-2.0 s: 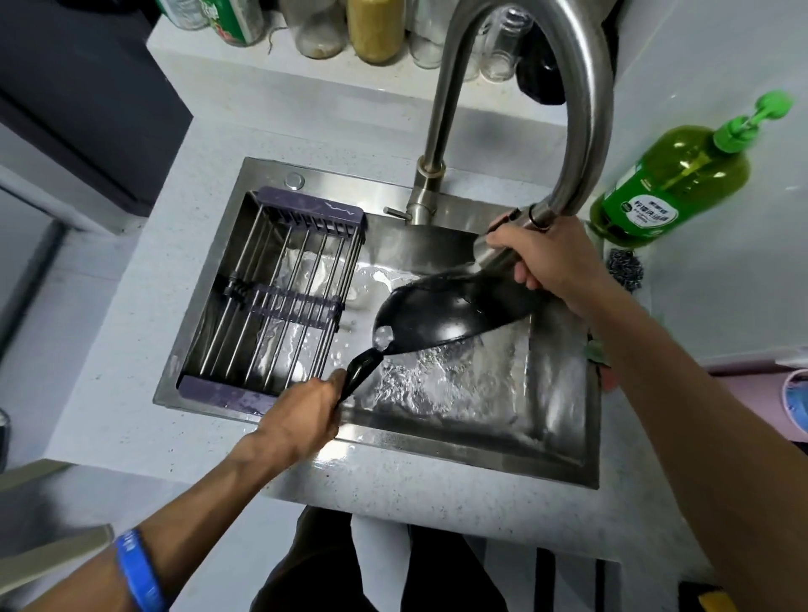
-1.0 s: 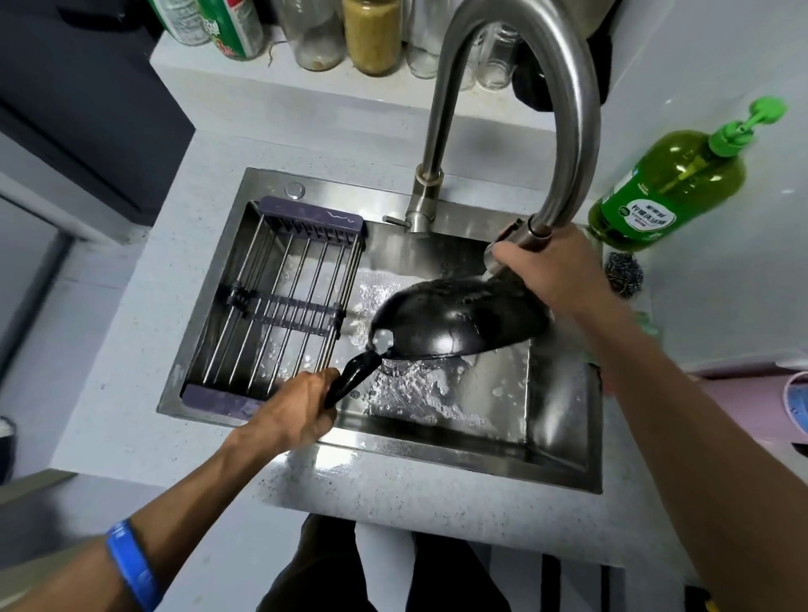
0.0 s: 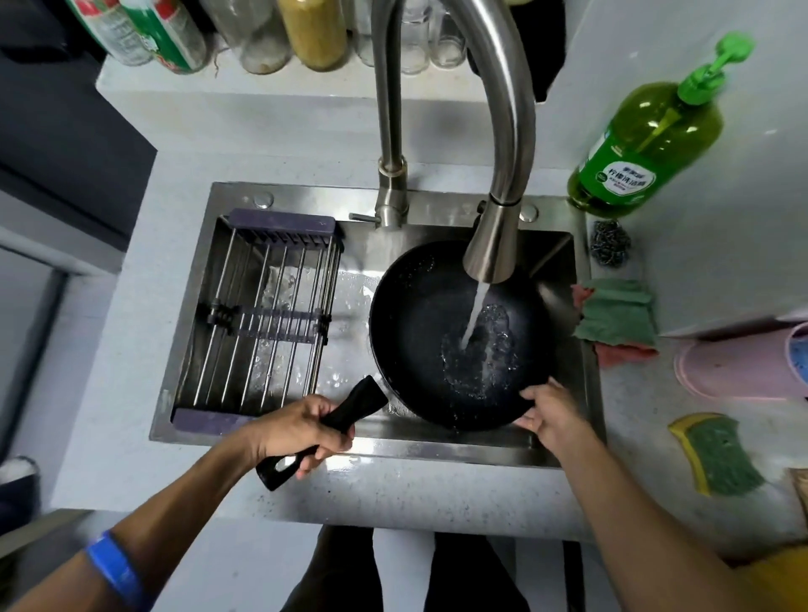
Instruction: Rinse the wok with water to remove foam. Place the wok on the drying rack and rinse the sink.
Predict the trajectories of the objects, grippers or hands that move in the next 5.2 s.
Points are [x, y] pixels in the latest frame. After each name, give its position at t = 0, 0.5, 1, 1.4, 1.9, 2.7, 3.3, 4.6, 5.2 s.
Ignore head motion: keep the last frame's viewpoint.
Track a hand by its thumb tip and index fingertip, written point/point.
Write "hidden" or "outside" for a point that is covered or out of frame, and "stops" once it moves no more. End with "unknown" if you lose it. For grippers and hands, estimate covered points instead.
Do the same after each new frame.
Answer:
black wok: [458, 336] [467, 328] [449, 353] [456, 346] [462, 349] [413, 321] [441, 344] [395, 323] [236, 303]
steel pull-out faucet spray head: [494, 244] [494, 244] [494, 244] [494, 244] [494, 244] [494, 244] [494, 244] [466, 248] [413, 248]
left hand: [347, 452]/[347, 446] [386, 408]/[377, 390] [352, 421]/[347, 400] [347, 412]/[343, 392] [356, 416]/[350, 394] [321, 385]/[323, 366] [349, 399]/[345, 379] [348, 439]/[327, 443] [244, 415]/[233, 431]
right hand: [523, 402]/[521, 378] [550, 382]/[549, 349] [432, 341]/[444, 305] [403, 340]/[410, 299] [368, 305]/[386, 264] [449, 381]/[446, 343] [358, 361]/[351, 336] [448, 240]/[460, 263] [392, 245]/[384, 246]

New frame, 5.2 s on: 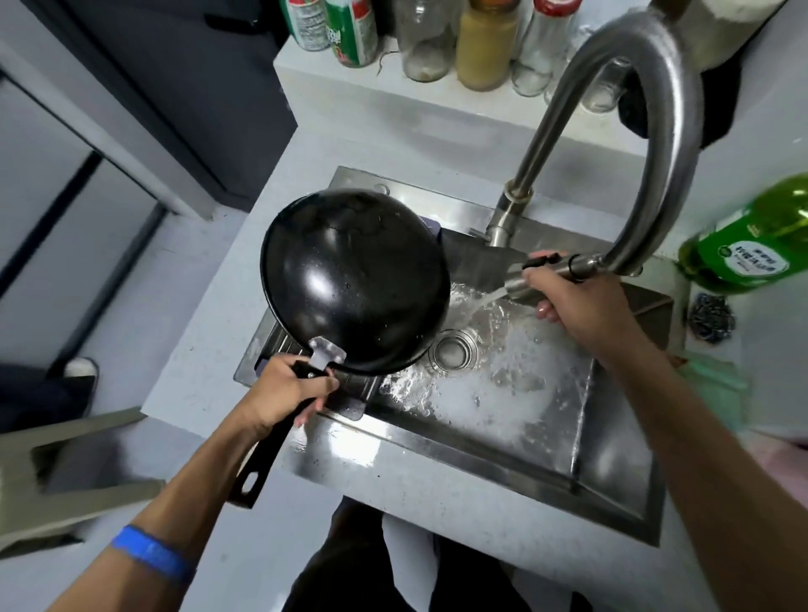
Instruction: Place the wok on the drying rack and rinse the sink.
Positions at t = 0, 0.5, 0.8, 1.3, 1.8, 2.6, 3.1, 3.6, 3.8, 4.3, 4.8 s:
black wok: [355, 281] [356, 285] [380, 307] [360, 263] stops
steel pull-out faucet spray head: [543, 276] [506, 274] [505, 266] [507, 268] [511, 267] [601, 271] [628, 314] [570, 360] [542, 345] [532, 318] [530, 316]
left hand: [335, 384]/[324, 395] [325, 373]/[318, 366] [326, 385]/[313, 375] [332, 350]/[319, 347] [335, 358]/[306, 343] [386, 414]/[403, 382] [406, 437]/[400, 429] [406, 433]/[399, 426] [408, 432]/[393, 415] [391, 452]/[381, 393] [391, 451]/[377, 397]
right hand: [525, 269]/[521, 269] [489, 265]/[481, 261] [490, 260]/[484, 245] [490, 265]/[484, 252] [493, 263]/[485, 259] [583, 274]/[581, 276] [610, 313]/[632, 322] [547, 354]/[562, 374] [525, 337]/[528, 352] [518, 314]/[518, 325] [515, 312]/[517, 324]

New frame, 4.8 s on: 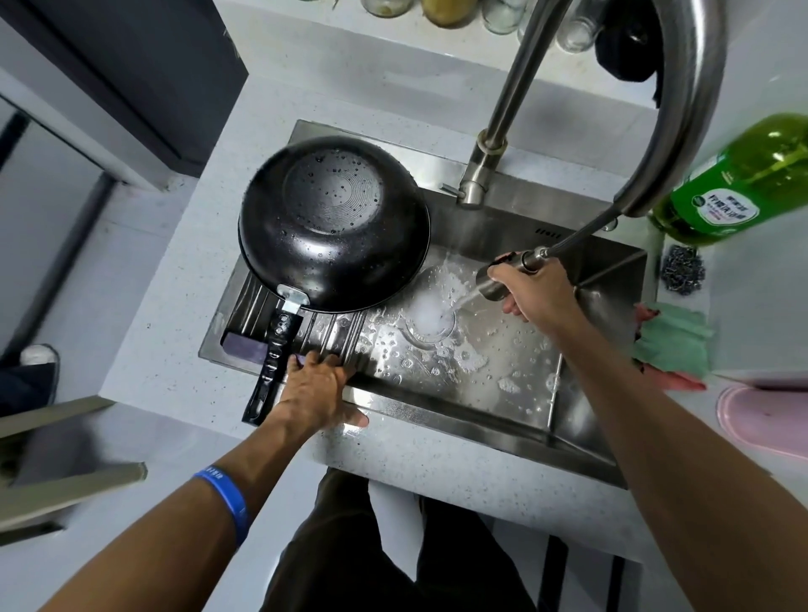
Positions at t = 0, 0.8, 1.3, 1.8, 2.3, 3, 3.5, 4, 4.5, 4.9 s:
steel pull-out faucet spray head: [506, 274] [532, 251] [606, 267] [546, 315] [411, 313] [334, 288] [345, 292] [428, 282] [468, 273] [466, 247]
left hand: [369, 419]/[353, 366] [370, 418]/[357, 360] [372, 421]/[358, 362] [369, 423]/[355, 370] [371, 367]/[361, 362] [324, 328]/[336, 339] [332, 329]/[343, 345] [355, 374]/[357, 373] [351, 401]/[344, 392] [347, 424]/[344, 381]
right hand: [490, 270]/[493, 282] [520, 254]/[522, 250] [589, 268]/[608, 274] [520, 313]/[535, 325] [391, 321]/[388, 297] [313, 294]/[310, 267] [325, 300]/[327, 275] [412, 291]/[409, 270] [456, 283]/[445, 272] [453, 258]/[456, 226]

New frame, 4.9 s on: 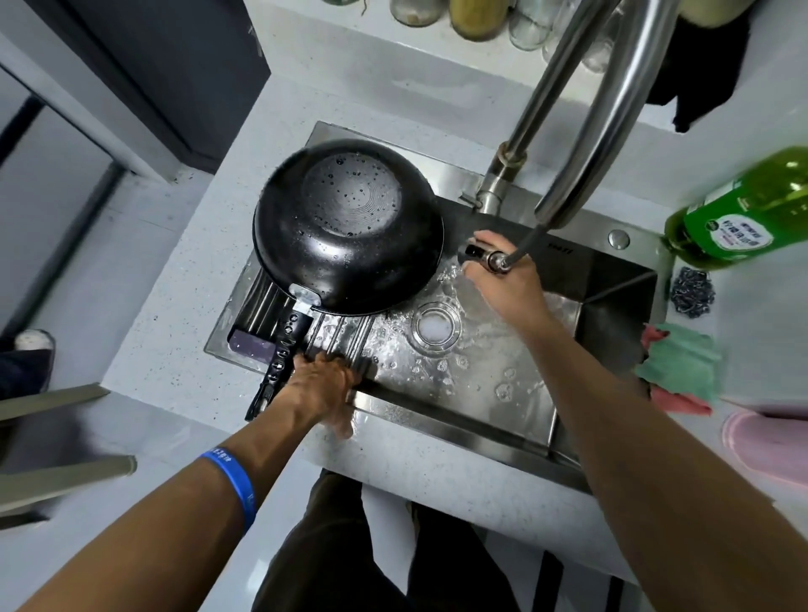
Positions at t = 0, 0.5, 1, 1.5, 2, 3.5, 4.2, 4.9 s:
steel pull-out faucet spray head: [482, 257] [511, 248] [618, 285] [544, 333] [560, 343] [496, 295] stops
left hand: [351, 428]/[349, 384] [341, 419]/[355, 376] [341, 428]/[353, 383] [339, 431]/[343, 383] [341, 435]/[349, 377] [339, 426]/[348, 386] [336, 414]/[349, 379] [345, 434]/[348, 380]
right hand: [469, 267]/[473, 236] [499, 250]/[509, 229] [606, 284]/[625, 288] [516, 331]/[542, 338] [532, 344]/[557, 336] [477, 298]/[480, 295] [472, 298]/[470, 284] [472, 298]/[470, 295]

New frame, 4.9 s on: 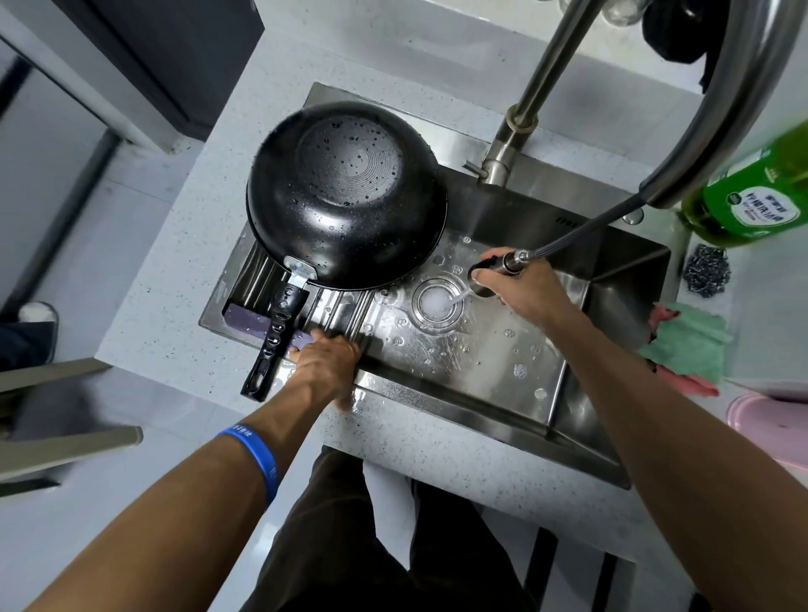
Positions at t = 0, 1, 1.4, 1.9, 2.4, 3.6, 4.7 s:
steel pull-out faucet spray head: [495, 271] [496, 272] [495, 276] [496, 273] [494, 249] [502, 312] [448, 289]
left hand: [341, 410]/[346, 356] [329, 392]/[345, 356] [329, 396]/[344, 356] [334, 404]/[346, 354] [333, 394]/[348, 356] [334, 392]/[347, 357] [313, 298]/[293, 285]
right hand: [474, 273]/[472, 270] [476, 274]/[474, 279] [480, 277]/[479, 284] [479, 274]/[477, 273] [483, 248]/[492, 230] [483, 310]/[505, 319] [431, 294]/[427, 281]

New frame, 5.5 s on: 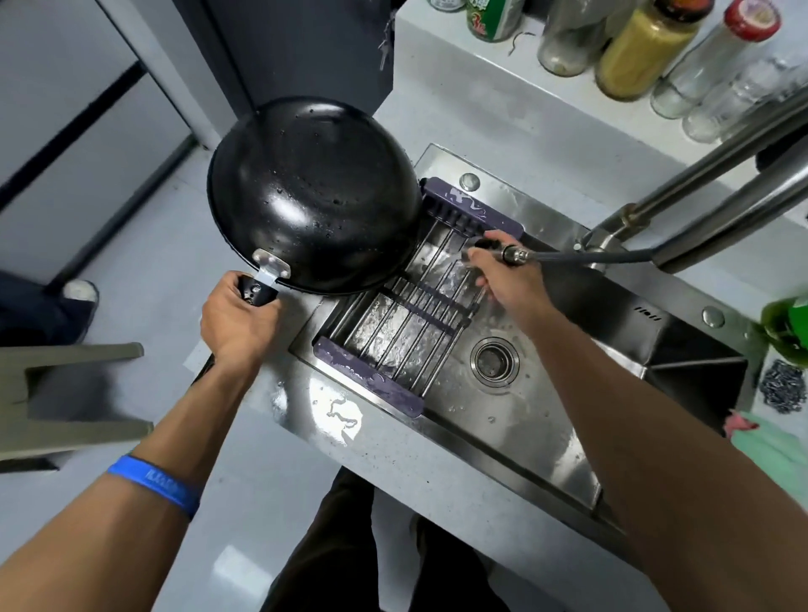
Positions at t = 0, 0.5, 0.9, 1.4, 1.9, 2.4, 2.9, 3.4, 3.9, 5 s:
black wok: [314, 197] [328, 203] [375, 228] [437, 247] stops
steel pull-out faucet spray head: [494, 254] [471, 260] [527, 307] [587, 356] [587, 319] [708, 377] [673, 430] [564, 399] [538, 387] [564, 370]
left hand: [277, 299]/[260, 289] [286, 301]/[268, 291] [337, 327]/[318, 315] [395, 338]/[379, 327] [397, 348]/[370, 315] [448, 433]/[451, 399] [420, 405]/[439, 384] [421, 404]/[437, 380] [409, 397]/[420, 390] [417, 405]/[431, 385]
right hand: [471, 257]/[473, 242] [452, 266]/[453, 266] [510, 311]/[509, 317] [569, 356]/[569, 359] [566, 321]/[573, 303] [689, 380]/[689, 377] [638, 421]/[652, 437] [541, 404]/[546, 402] [511, 384]/[511, 387] [544, 369]/[551, 349]

